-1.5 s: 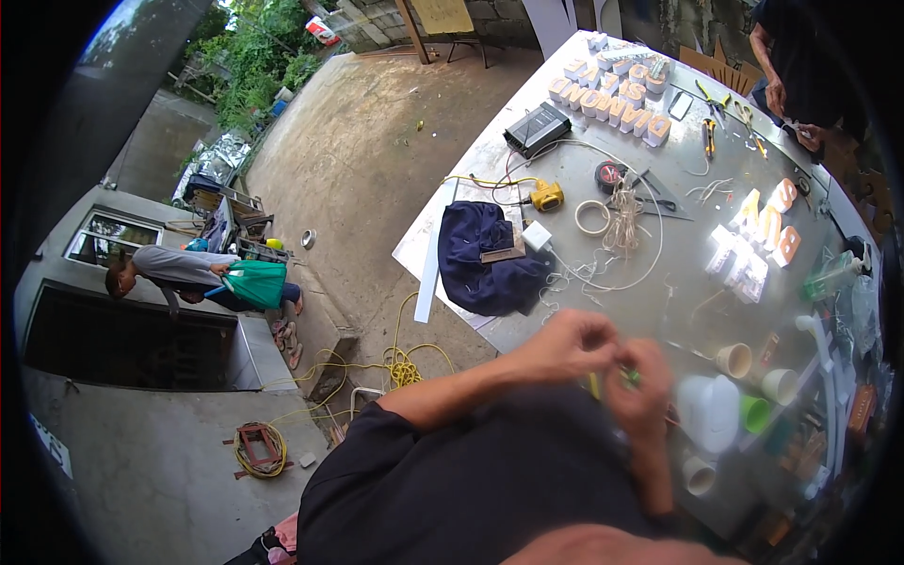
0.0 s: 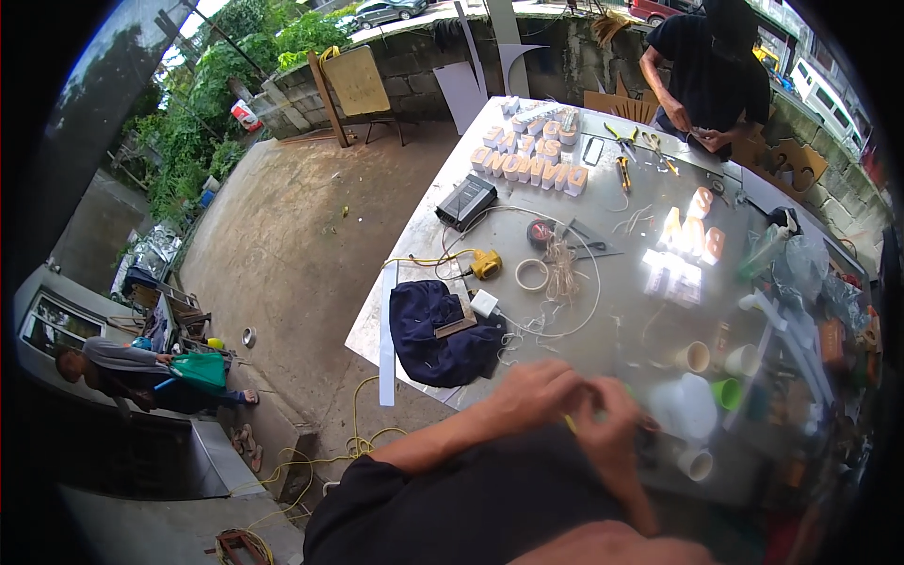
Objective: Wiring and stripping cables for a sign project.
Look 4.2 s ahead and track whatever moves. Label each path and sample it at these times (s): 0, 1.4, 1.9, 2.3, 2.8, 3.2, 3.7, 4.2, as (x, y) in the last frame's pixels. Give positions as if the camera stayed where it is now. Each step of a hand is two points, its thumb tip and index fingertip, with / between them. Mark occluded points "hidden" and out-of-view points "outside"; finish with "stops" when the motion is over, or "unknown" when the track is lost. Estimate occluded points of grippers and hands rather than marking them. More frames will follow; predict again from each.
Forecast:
left hand: (574, 393)/(574, 384) (548, 381)/(554, 378) (542, 388)/(543, 397) (536, 393)/(531, 396) (529, 384)/(524, 389) (523, 388)/(515, 384) (529, 397)/(521, 388) (531, 401)/(529, 388)
right hand: (586, 393)/(589, 386) (557, 383)/(561, 379) (548, 390)/(550, 387) (538, 396)/(542, 392) (532, 382)/(542, 381) (533, 380)/(534, 392) (533, 384)/(531, 397) (549, 384)/(542, 394)

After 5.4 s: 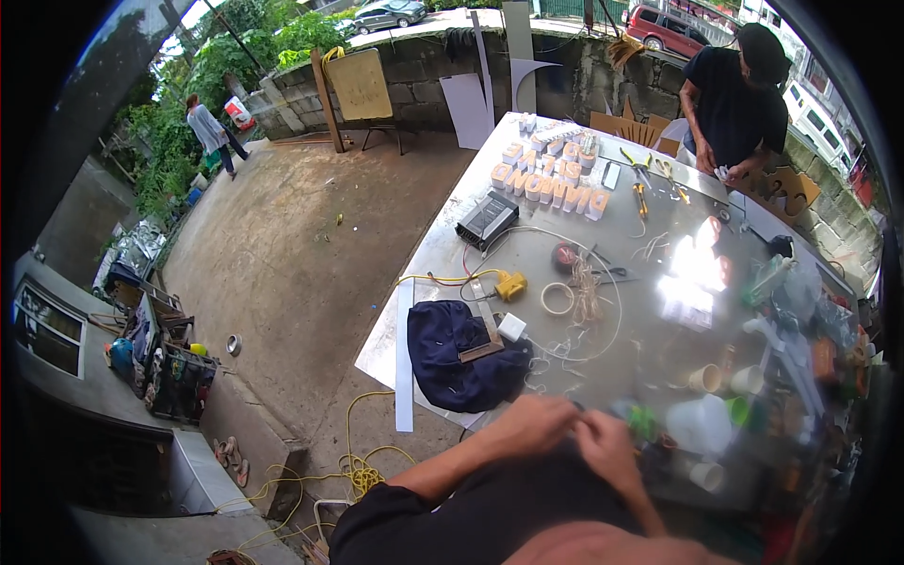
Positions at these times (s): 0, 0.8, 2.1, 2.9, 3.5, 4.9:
short thin white wire piece: hidden hidden hidden (601, 401) (607, 407) (617, 391)
left hand: (570, 426)/(570, 418) (568, 428)/(561, 425) (560, 412)/(556, 411) (589, 399)/(594, 400) (605, 407)/(600, 408) (615, 389)/(612, 389)
right hand: (580, 422)/(582, 425) (576, 426)/(576, 434) (595, 420)/(602, 423) (614, 407)/(607, 414) (618, 408)/(614, 402) (582, 443)/(597, 425)

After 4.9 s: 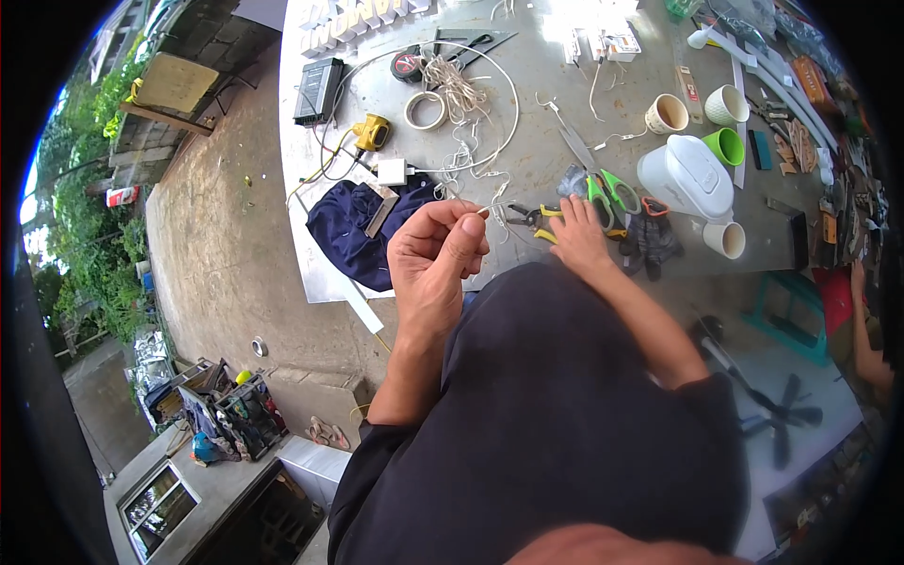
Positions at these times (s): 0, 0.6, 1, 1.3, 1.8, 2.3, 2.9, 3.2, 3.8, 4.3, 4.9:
yellow-handled wire stripper: (538, 220) (538, 220) (561, 242) (534, 245) (476, 259) (354, 290) (345, 296) (353, 294) (362, 284) (361, 284) (370, 285)
short thin white wire piece: (482, 213) (430, 215) (399, 217) (378, 219) (363, 232) (327, 260) (334, 270) (347, 259) (341, 259) (355, 255) (361, 258)
left hand: (470, 214)/(477, 212) (412, 222)/(424, 221) (399, 223)/(413, 220) (369, 226)/(381, 219) (351, 242)/(362, 232) (322, 271)/(321, 262) (338, 278)/(331, 272) (350, 271)/(341, 263) (332, 279)/(340, 260) (350, 265)/(358, 260) (353, 269)/(364, 263)
right hand: (553, 248)/(557, 221) (560, 254)/(572, 222) (564, 260)/(583, 222) (565, 268)/(543, 229) (498, 277)/(510, 247) (442, 301)/(427, 245) (434, 315)/(415, 258) (423, 305)/(416, 262) (426, 295)/(426, 257) (433, 291)/(426, 252) (447, 299)/(434, 256)

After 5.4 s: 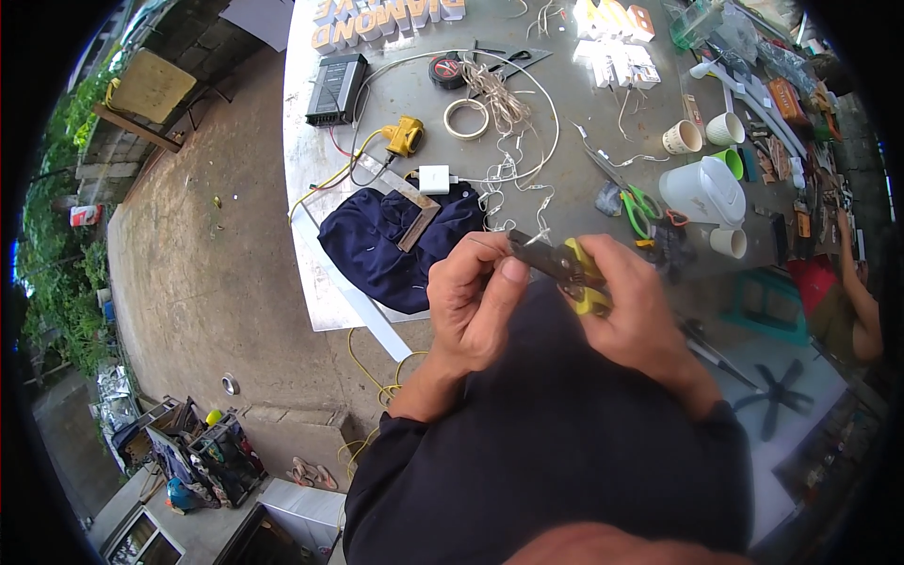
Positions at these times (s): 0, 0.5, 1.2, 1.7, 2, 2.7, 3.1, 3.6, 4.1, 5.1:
yellow-handled wire stripper: (569, 268) (567, 266) (572, 277) (576, 297) (574, 298) (577, 302) (576, 301) (569, 283) (576, 282) (636, 246)
short thin white wire piece: (521, 247) (520, 251) (517, 270) (519, 290) (516, 291) (503, 300) (493, 301) (518, 270) (528, 251) (558, 272)
left hand: (512, 259)/(519, 248) (514, 256)/(517, 255) (511, 274)/(515, 260) (507, 297)/(509, 267) (511, 300)/(511, 270) (512, 303)/(509, 279) (505, 304)/(491, 283) (510, 282)/(499, 268) (521, 258)/(525, 266) (544, 277)/(547, 282)
right hand: (581, 296)/(579, 245) (579, 298)/(577, 241) (585, 299)/(592, 235) (592, 306)/(599, 248) (593, 301)/(597, 254) (598, 292)/(612, 246) (595, 293)/(607, 245) (586, 304)/(586, 253) (569, 302)/(577, 269) (618, 291)/(612, 280)

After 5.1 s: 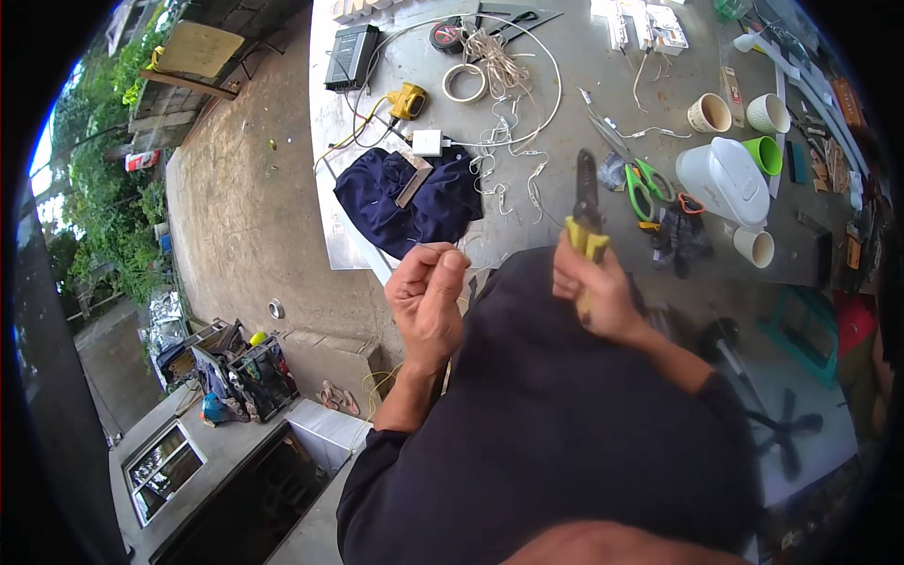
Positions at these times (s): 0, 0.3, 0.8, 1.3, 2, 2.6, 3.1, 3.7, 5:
yellow-handled wire stripper: (586, 229) (570, 252) (583, 261) (575, 260) (621, 240) (626, 246) stops
short thin white wire piece: (460, 249) (392, 237) (523, 243) (475, 233) (561, 213) (597, 224) (597, 232) (596, 234) (592, 223)
left hand: (440, 253)/(451, 257) (413, 263)/(387, 246) (548, 246)/(533, 231) (489, 247)/(495, 236) (547, 229)/(548, 211) (588, 243)/(581, 238) (587, 248)/(580, 239) (578, 248)/(576, 238) (580, 244)/(575, 239)
right hand: (550, 275)/(556, 262) (567, 277)/(576, 244) (595, 271)/(607, 245) (596, 277)/(590, 238) (618, 273)/(624, 212) (625, 273)/(625, 213) (626, 279)/(626, 217) (623, 279)/(623, 218) (621, 276)/(617, 235)

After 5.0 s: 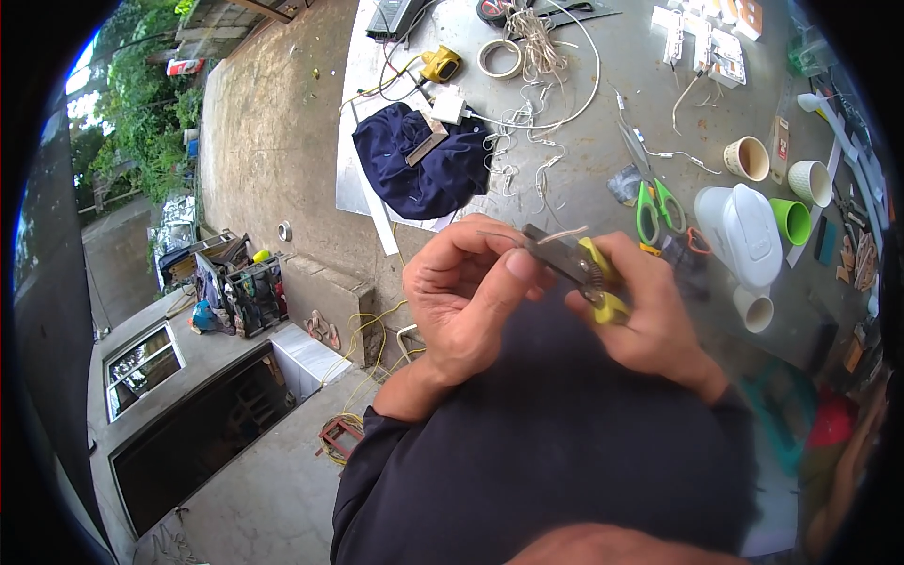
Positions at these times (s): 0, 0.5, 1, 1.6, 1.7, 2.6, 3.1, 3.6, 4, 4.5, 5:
yellow-handled wire stripper: (586, 271) (585, 264) (589, 264) (578, 265) (577, 264) (570, 272) (554, 301) (533, 308) (523, 302) stops
short thin white wire piece: (541, 239) (542, 229) (546, 223) (528, 229) (528, 228) (529, 241) (515, 263) (483, 273) (470, 268) (479, 266) (472, 277)
left hand: (521, 256)/(518, 250) (519, 243)/(519, 238) (515, 242)/(526, 230) (515, 241)/(509, 231) (513, 239)/(508, 229) (515, 252)/(516, 249) (505, 279)/(511, 279) (471, 293)/(480, 285) (455, 285)/(466, 285) (456, 280)/(471, 283) (454, 288)/(464, 288)
right hand: (576, 296)/(584, 255) (572, 296)/(583, 257) (572, 294)/(586, 260) (563, 295)/(575, 254) (562, 294)/(574, 253) (561, 293)/(574, 257) (538, 327)/(549, 295) (520, 338)/(530, 302) (514, 330)/(524, 294) stops

